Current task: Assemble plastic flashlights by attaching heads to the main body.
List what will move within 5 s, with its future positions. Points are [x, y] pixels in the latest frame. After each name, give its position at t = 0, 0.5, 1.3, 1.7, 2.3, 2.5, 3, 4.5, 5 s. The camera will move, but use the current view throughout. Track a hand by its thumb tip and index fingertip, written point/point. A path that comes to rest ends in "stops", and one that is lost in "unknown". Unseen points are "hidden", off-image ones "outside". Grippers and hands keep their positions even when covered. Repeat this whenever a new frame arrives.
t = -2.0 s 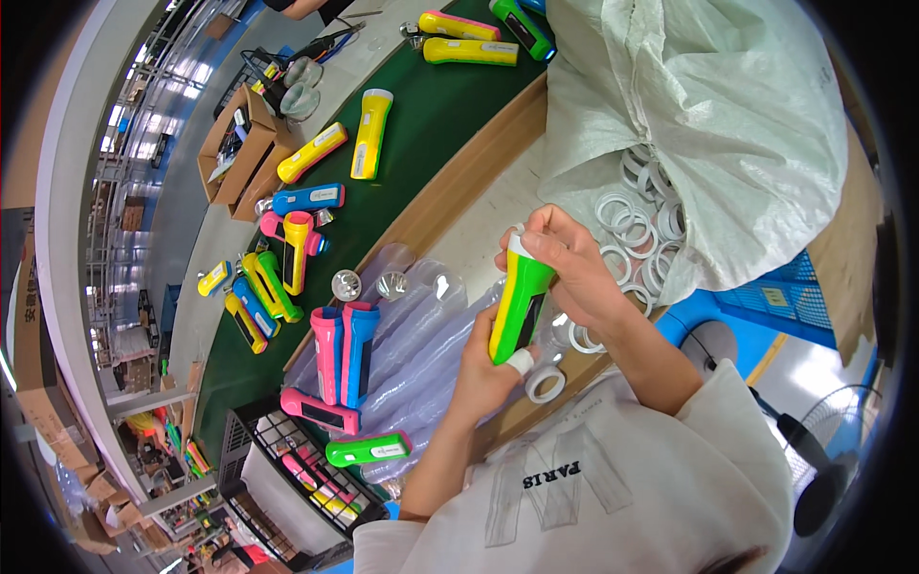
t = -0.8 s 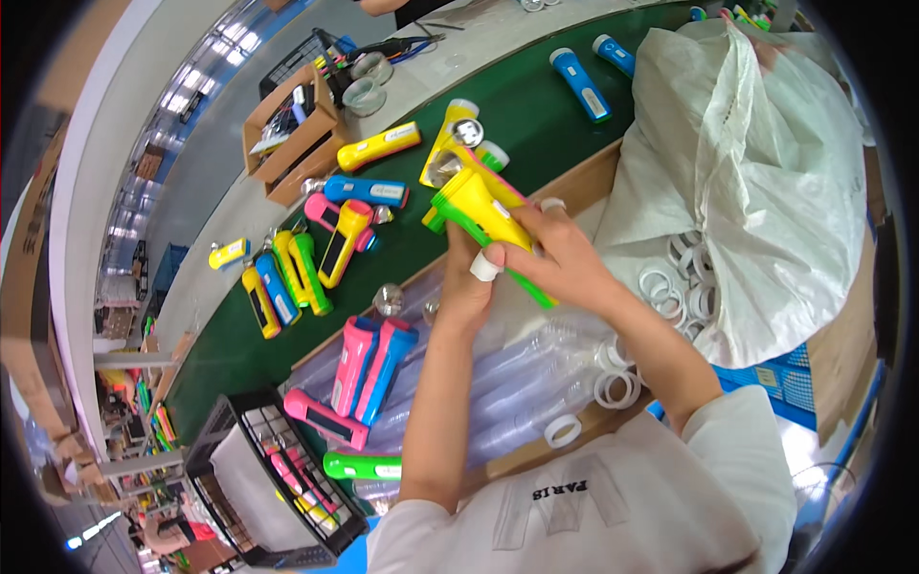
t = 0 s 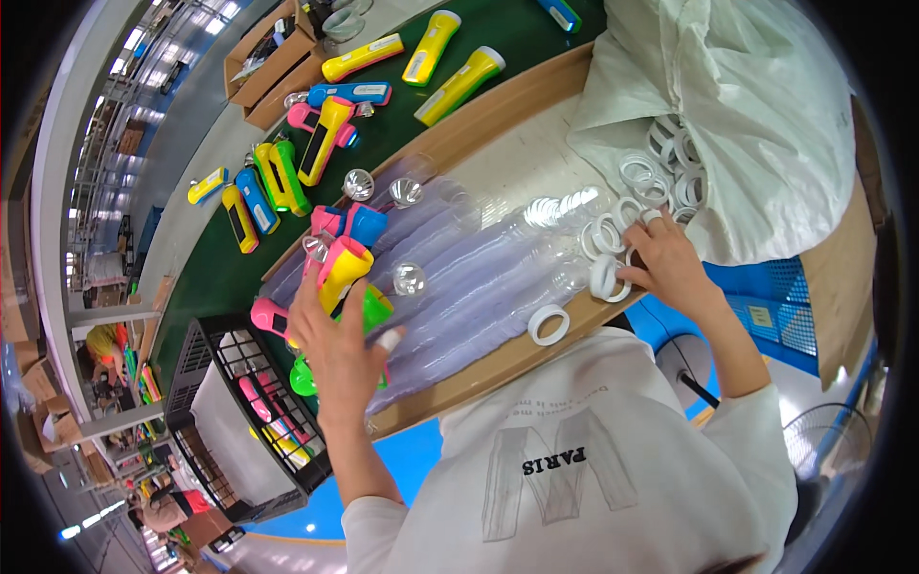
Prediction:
green and yellow flashlight body: [372, 313] [349, 328] stops
white plastic ring: hidden hidden hidden hidden hidden hidden hidden [531, 270] [530, 164]
left hand: [392, 330]/[369, 294] [571, 245]/[602, 208] [501, 274]/[547, 250] [502, 279]/[547, 251] [469, 256]/[533, 243] [481, 257]/[539, 244] [483, 265]/[538, 235] [497, 196]/[519, 177] [471, 162]/[475, 158]
right hand: [628, 271]/[638, 245] [616, 275]/[620, 254] [541, 316]/[567, 277] [531, 315]/[555, 273] [529, 313]/[551, 265] [535, 308]/[552, 264] [539, 290]/[554, 244] [531, 291]/[533, 271] [555, 148]/[529, 158]

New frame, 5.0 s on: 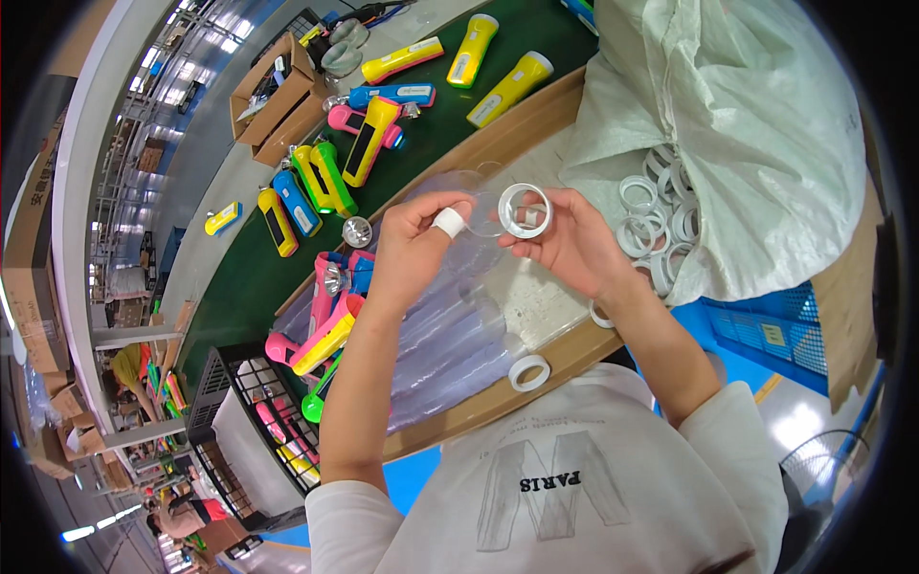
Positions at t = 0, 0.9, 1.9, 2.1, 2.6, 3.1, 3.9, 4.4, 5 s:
yellow and pink flashlight: [370, 141] [411, 144] [463, 239] [452, 261] [443, 265] [464, 278] [476, 297] [510, 251] [531, 268]
white plastic ring: [524, 211] [524, 166] [519, 188] [523, 198] [498, 198] hidden hidden [554, 203] [557, 205]
clear plastic lens: [485, 214] [522, 175] hidden hidden hidden hidden hidden hidden hidden
left hand: [466, 213]/[471, 207] [396, 199]/[374, 160] [393, 287]/[412, 240] [412, 310]/[409, 254] [413, 325]/[395, 265] [458, 342]/[445, 270] [459, 344]/[460, 281] [463, 290]/[487, 232] [527, 317]/[504, 275]
right hand: [549, 192]/[524, 205] [548, 160]/[507, 162] [527, 178]/[500, 175] [548, 174]/[505, 174] [528, 179]/[474, 191] [530, 232]/[498, 204] [535, 242]/[506, 251] [548, 179]/[524, 202] [551, 193]/[528, 197]

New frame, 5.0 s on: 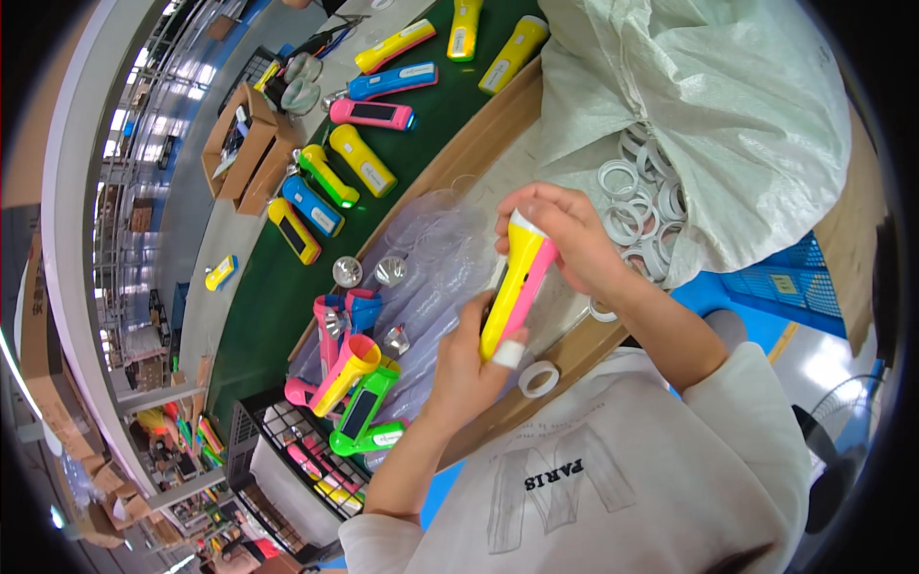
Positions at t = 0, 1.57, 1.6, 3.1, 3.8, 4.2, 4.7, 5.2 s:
yellow and pink flashlight: [517, 287] [460, 161] [451, 133] [407, 171] stops
pink and yellow flashlight: [395, 44] [395, 44] [395, 44] [395, 44] [395, 44] [327, 198] [307, 222] [435, 263]
white plastic ring: [530, 222] [455, 84] [447, 63] [424, 135] stops
white plastic ring: hidden hidden hidden [531, 230] [478, 183] [473, 196] [482, 204] [482, 199]
clear plastic lens: hidden hidden hidden hidden [478, 184] [473, 196] [482, 204] hidden
left hand: [525, 331]/[496, 293] [456, 193]/[471, 186] [455, 162]/[458, 158] [410, 194]/[416, 171] [460, 177]/[459, 181] [348, 195]/[338, 184] [323, 257]/[323, 235] [417, 345]/[438, 300]
right hand: [525, 208]/[504, 215] [544, 195]/[535, 178] [539, 203]/[539, 180] [530, 263]/[528, 225] [510, 158]/[470, 178] [502, 166]/[464, 179] [497, 166]/[465, 197] [500, 167]/[465, 177]

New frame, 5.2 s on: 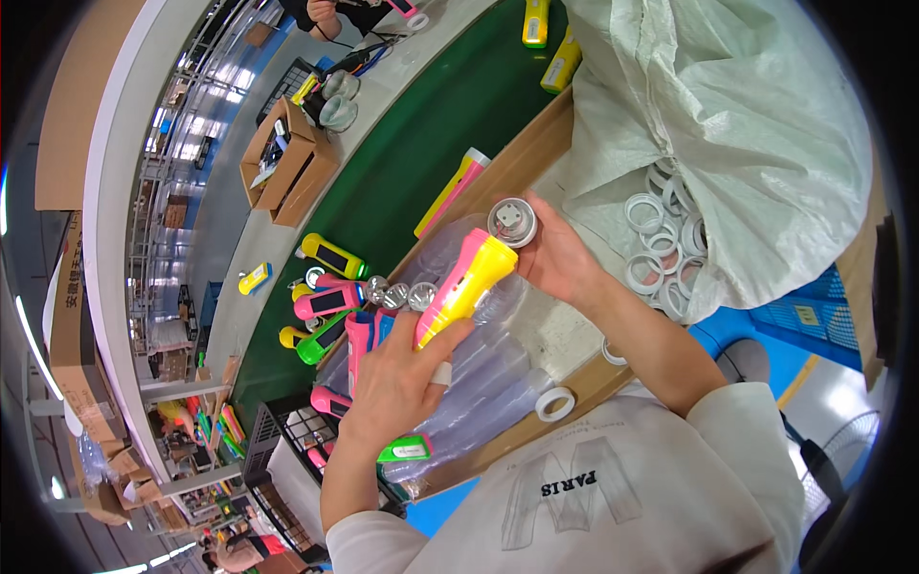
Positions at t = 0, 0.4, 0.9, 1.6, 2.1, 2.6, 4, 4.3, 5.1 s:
pink and yellow flashlight: [462, 290] [472, 294] [491, 312] [510, 327] [502, 330] [488, 377] [512, 406] [526, 368] [426, 262]
white plastic ring: [513, 222] [486, 246] [504, 277] [540, 297] [533, 304] hidden [518, 329] [525, 330] [413, 213]
left hand: [441, 362]/[464, 322] [449, 359]/[450, 303] [470, 358]/[463, 318] [476, 366]/[503, 326] [465, 366]/[492, 332] [494, 402]/[498, 370] [514, 448]/[578, 398] [561, 394]/[544, 368] [460, 290]/[435, 261]
right hand: [531, 192]/[496, 200] [508, 226]/[474, 229] [519, 246]/[497, 253] [530, 264]/[516, 286] [523, 247]/[503, 279] [533, 320]/[508, 314] [558, 299]/[550, 307] [544, 314]/[554, 305] [536, 246]/[540, 219]

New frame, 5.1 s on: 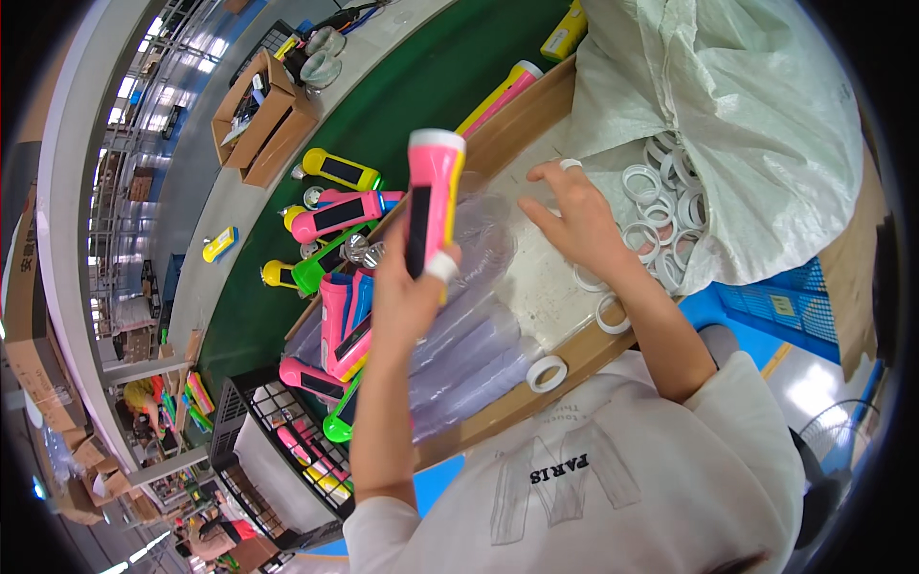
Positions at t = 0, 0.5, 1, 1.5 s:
pink and yellow flashlight: [432, 205] [444, 85] stops
white plastic ring: [437, 139] [452, 45] stops
white plastic ring: hidden [599, 274] [523, 200] [500, 207]
clear plastic lens: hidden hidden [476, 200] [500, 207]
left hand: [455, 246]/[426, 216] [502, 218]/[505, 201] [472, 208]/[471, 191] [388, 153]/[368, 148]
right hand: [532, 208]/[537, 180] [583, 304]/[595, 272] [521, 229]/[518, 175] [500, 241]/[488, 178]

